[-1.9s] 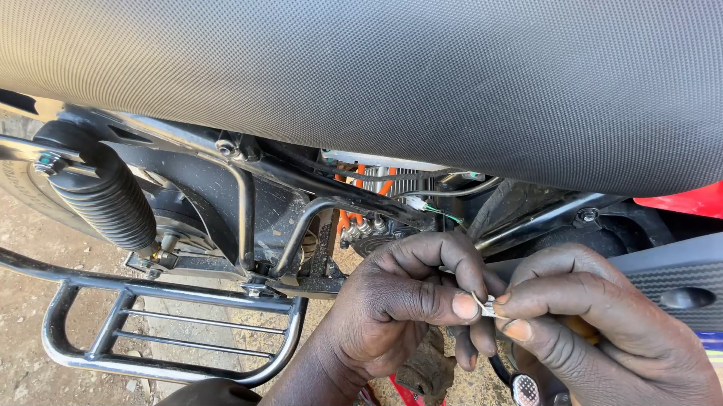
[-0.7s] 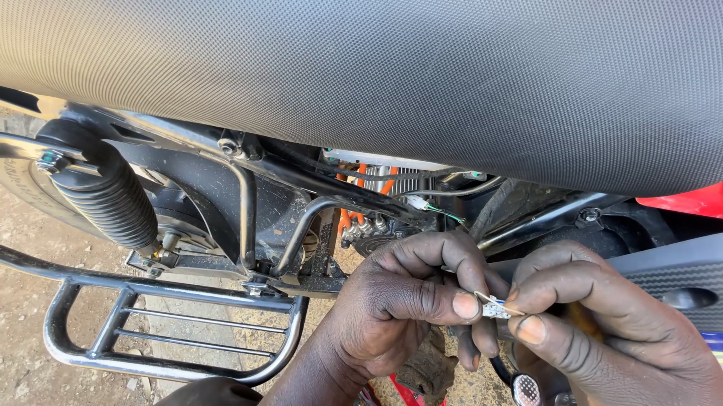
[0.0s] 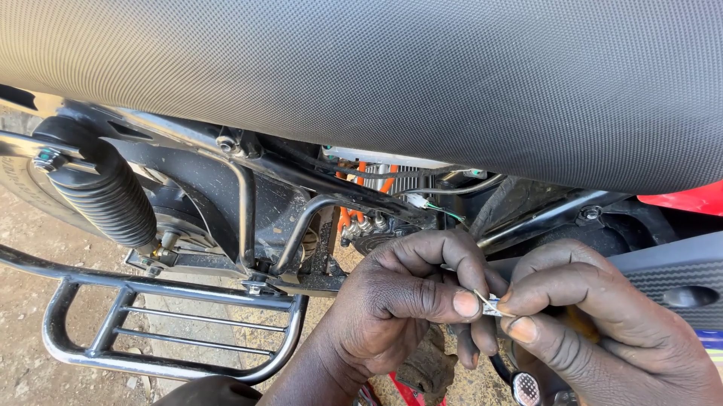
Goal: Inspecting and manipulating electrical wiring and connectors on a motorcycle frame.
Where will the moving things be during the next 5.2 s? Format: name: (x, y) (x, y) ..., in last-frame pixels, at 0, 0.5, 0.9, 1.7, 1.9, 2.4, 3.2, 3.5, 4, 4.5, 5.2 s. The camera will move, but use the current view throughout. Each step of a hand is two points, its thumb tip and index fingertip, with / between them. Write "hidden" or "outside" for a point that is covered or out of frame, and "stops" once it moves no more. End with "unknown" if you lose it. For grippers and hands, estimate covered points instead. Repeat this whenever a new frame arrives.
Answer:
right hand: (523, 331)/(504, 315) (534, 324)/(515, 309) (540, 327)/(519, 314) (531, 325)/(511, 313) (535, 325)/(513, 310) (543, 324)/(518, 311) (533, 326)/(515, 311) (538, 323)/(516, 314) (535, 324)/(514, 320) (532, 326)/(511, 314) (523, 327)/(507, 322)

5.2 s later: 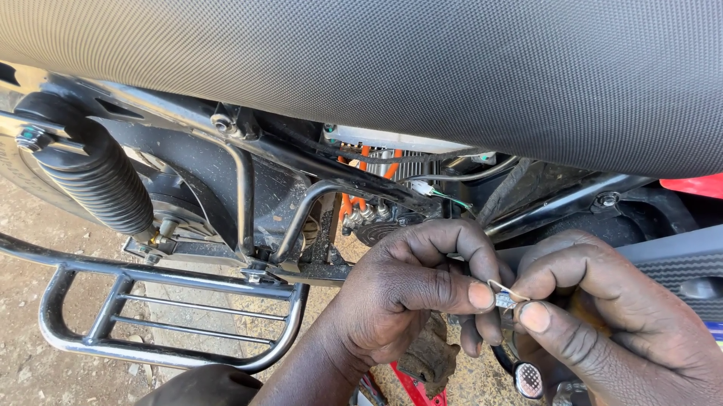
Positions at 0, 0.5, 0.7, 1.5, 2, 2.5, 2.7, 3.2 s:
small white electrical connector: (505, 300) (500, 282) (477, 274) (451, 278) (463, 275) (479, 269) (485, 269) hidden
short thin pale wire: (507, 290) (512, 277) (497, 266) (492, 271) (509, 265) (500, 264) (508, 266) (545, 299)
left hand: (487, 294)/(489, 286) (483, 278)/(479, 274) (475, 272)/(473, 270) (462, 284)/(461, 280) (474, 282)/(470, 275) (460, 278)/(468, 273) (460, 284)/(461, 283) (490, 312)/(484, 312)
right hand: (532, 317)/(515, 312) (535, 307)/(521, 299) (529, 290)/(519, 283) (658, 237)/(649, 217) (549, 276)/(543, 271) (521, 294)/(532, 270) (564, 277)/(555, 263) (626, 279)/(640, 321)

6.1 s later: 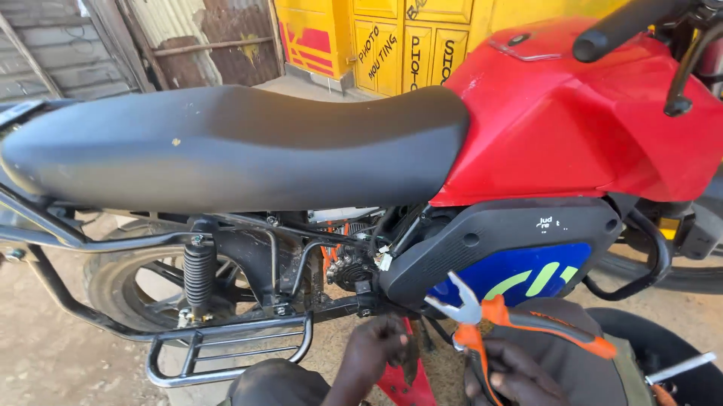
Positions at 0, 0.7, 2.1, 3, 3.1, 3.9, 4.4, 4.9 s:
orange-handled pliers: (491, 318) (429, 343) (423, 358) (425, 352) (425, 350) (430, 356) (445, 345) (527, 299)
left hand: (406, 340)/(402, 342) (387, 334)/(388, 340) (404, 356)/(405, 358) (407, 361)/(410, 365) (408, 361)/(410, 365) (395, 353)/(396, 353) (397, 355)/(395, 359) (400, 358)/(399, 364)
right hand: (498, 377)/(464, 348) (432, 359)/(411, 342) outside/(415, 403) (409, 403)/(406, 383) (406, 395)/(404, 380) outside/(410, 383) (440, 384)/(426, 370) (522, 348)/(547, 318)

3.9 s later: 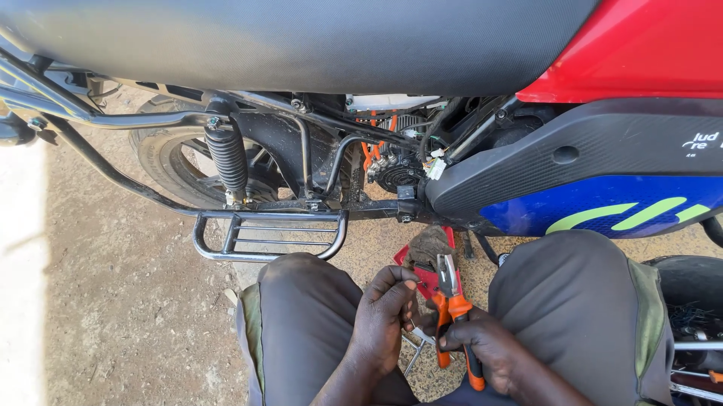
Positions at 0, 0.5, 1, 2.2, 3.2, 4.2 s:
short thin pale wire: (420, 283) hidden hidden hidden (372, 200) (405, 143)
orange-handled pliers: (454, 309) (474, 304) (597, 267) (407, 344) hidden hidden
left hand: (412, 283)/(414, 283) (415, 283)/(411, 287) (419, 285)/(416, 292) (365, 149)/(368, 154) (375, 163)/(387, 138) (410, 138)/(413, 132)
right hand: (445, 342)/(425, 310) (460, 323)/(446, 302) (577, 305)/(627, 274) (427, 346)/(425, 341) (427, 195)/(426, 177) (424, 157)/(418, 156)

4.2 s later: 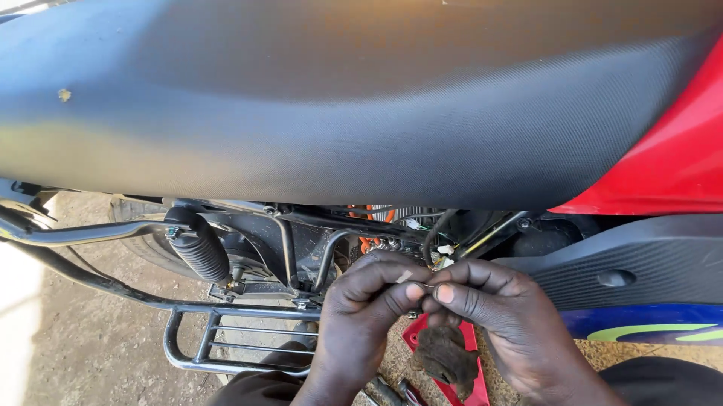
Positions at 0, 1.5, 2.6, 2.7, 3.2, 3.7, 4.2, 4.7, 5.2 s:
short thin pale wire: (413, 281) (405, 279) (394, 276) (395, 274) (411, 273) (392, 275) (390, 272) (394, 278) (407, 269)
left hand: (420, 288)/(424, 277) (423, 299)/(439, 287) (417, 293)/(424, 289) (421, 293)/(417, 300) (423, 306)/(426, 256) (423, 294)/(398, 305) (416, 288)/(394, 307) (420, 295)/(432, 294) (423, 299)/(425, 266)
right hand: (440, 292)/(431, 287) (448, 300)/(436, 301) (439, 305)/(436, 310) (441, 303)/(435, 308) (449, 300)/(447, 307) (436, 309)/(442, 312) (433, 305)/(424, 288) (438, 303)/(430, 308) (435, 303)/(431, 307)

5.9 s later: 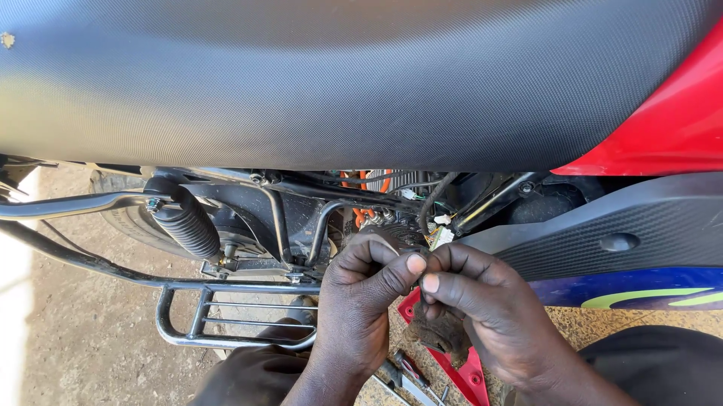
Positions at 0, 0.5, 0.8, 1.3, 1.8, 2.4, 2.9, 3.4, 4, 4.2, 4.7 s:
short thin pale wire: (393, 248) (385, 244) (391, 243) (403, 256) (394, 248) (405, 244) (406, 236) (405, 242) (394, 242) (378, 242) (393, 248)
left hand: (419, 264)/(393, 272) (412, 254)/(388, 276) (422, 259)/(402, 278) (422, 262)/(432, 259) (425, 260)/(404, 277) (424, 262)/(436, 264) (425, 258)/(401, 274) (421, 259)/(429, 254) (422, 256)/(390, 277) (412, 247)/(390, 268) (423, 258)/(412, 266)
right hand: (426, 282)/(424, 279) (447, 263)/(448, 258) (422, 276)/(425, 273) (441, 279)/(438, 278) (429, 283)/(440, 286) (442, 282)/(435, 280) (431, 284)/(435, 284) (444, 279)/(446, 282) (428, 289)/(441, 294) (441, 277)/(446, 282) (426, 275)/(423, 276)

